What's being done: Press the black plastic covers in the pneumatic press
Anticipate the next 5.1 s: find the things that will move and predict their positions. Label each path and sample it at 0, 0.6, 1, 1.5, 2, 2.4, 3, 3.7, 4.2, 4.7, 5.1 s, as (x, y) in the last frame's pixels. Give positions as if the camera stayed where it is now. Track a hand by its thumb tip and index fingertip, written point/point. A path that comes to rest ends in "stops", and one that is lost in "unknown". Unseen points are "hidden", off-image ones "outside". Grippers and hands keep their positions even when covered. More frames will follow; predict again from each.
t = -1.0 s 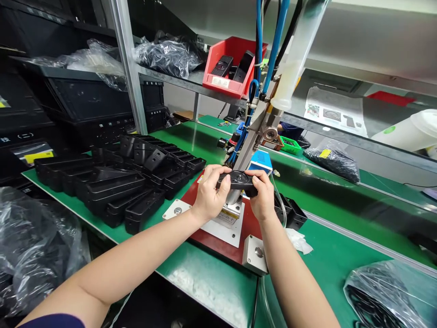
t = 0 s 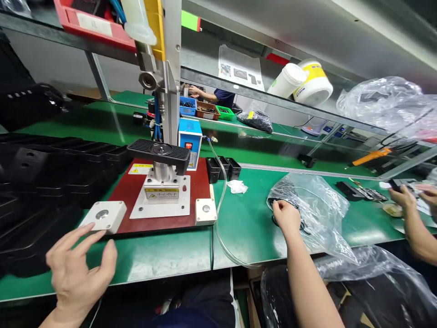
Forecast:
black rubber ring: hidden (276, 209) (174, 155) (161, 146) stops
left hand: (116, 239)/(109, 226) (114, 236)/(114, 229) (110, 235)/(112, 229) (105, 237)/(111, 231) (111, 227)/(101, 213) (115, 223)/(106, 214) (118, 215)/(104, 205) (117, 216)/(108, 207) stops
right hand: (273, 201)/(271, 204) (275, 204)/(276, 206) (176, 164)/(173, 165) (156, 150)/(160, 144) (188, 203)/(181, 189) (201, 222)/(200, 212) (240, 186)/(238, 191) (229, 193)/(230, 197) stops

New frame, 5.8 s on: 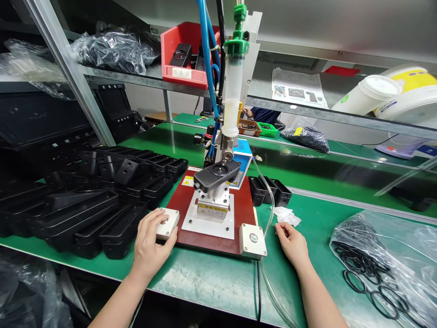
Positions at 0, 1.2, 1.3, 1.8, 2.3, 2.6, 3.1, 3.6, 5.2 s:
right hand: (276, 225)/(275, 230) (276, 225)/(275, 229) (276, 225)/(275, 229) (276, 225)/(275, 229) (276, 225)/(275, 229) (275, 225)/(274, 229) (275, 225)/(274, 229) (274, 225)/(274, 230) (315, 255)/(314, 253)

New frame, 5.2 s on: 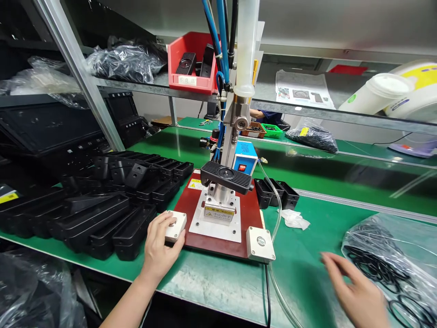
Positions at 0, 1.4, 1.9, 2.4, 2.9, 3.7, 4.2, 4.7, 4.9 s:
black plastic housing shell: hidden hidden hidden hidden (264, 280) (236, 271) (232, 169) (226, 171) (227, 171)
left hand: (181, 228)/(177, 219) (179, 227)/(178, 219) (180, 226)/(177, 218) (212, 277)/(214, 271) (237, 277)/(261, 272) (206, 256)/(210, 226) (215, 154)/(219, 149) (211, 154)/(222, 156) (210, 155)/(223, 155)

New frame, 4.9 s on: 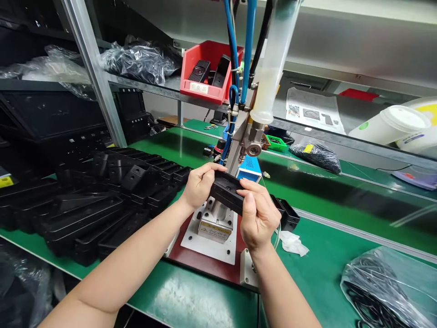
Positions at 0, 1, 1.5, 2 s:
black ribbed plastic cover: (227, 200) (238, 251) outside outside
black plastic housing shell: (229, 190) (239, 231) outside outside
left hand: (213, 170)/(226, 172) (219, 211)/(226, 199) outside outside
right hand: (248, 195)/(237, 194) (295, 225)/(263, 214) outside outside

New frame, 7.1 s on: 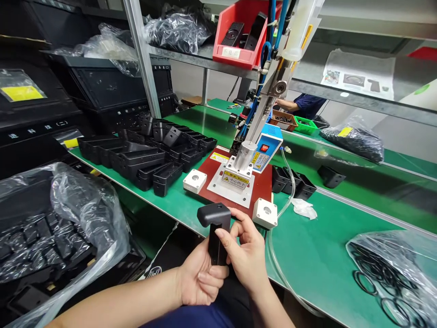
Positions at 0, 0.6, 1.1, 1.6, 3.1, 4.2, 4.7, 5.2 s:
black ribbed plastic cover: (216, 230) (219, 223) (226, 234) (221, 215) (252, 149) (247, 146) stops
black rubber ring: hidden hidden hidden hidden hidden (355, 250) (292, 169) (243, 138)
left hand: (220, 231)/(224, 261) (204, 217)/(220, 235) (199, 218)/(214, 228) (208, 213)/(208, 203) (237, 133)/(244, 135) (204, 193)/(207, 192) (202, 190)/(207, 191) (200, 190)/(206, 191)
right hand: (220, 228)/(226, 210) (229, 230)/(227, 219) (232, 235)/(230, 221) (247, 225)/(247, 206) (256, 158)/(263, 146) (357, 250)/(357, 253) (301, 180)/(299, 175) (249, 145)/(249, 142)

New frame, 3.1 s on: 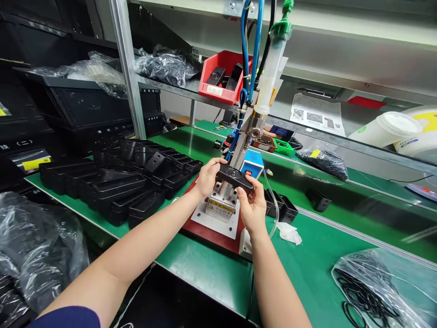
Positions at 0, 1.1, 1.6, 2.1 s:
black rubber ring: hidden (337, 277) (271, 201) (225, 170)
left hand: (219, 163)/(226, 164) (186, 225)/(190, 224) (183, 223)/(189, 223) (182, 223)/(188, 223)
right hand: (238, 188)/(244, 176) (338, 277)/(339, 278) (280, 213)/(278, 207) (231, 177)/(231, 173)

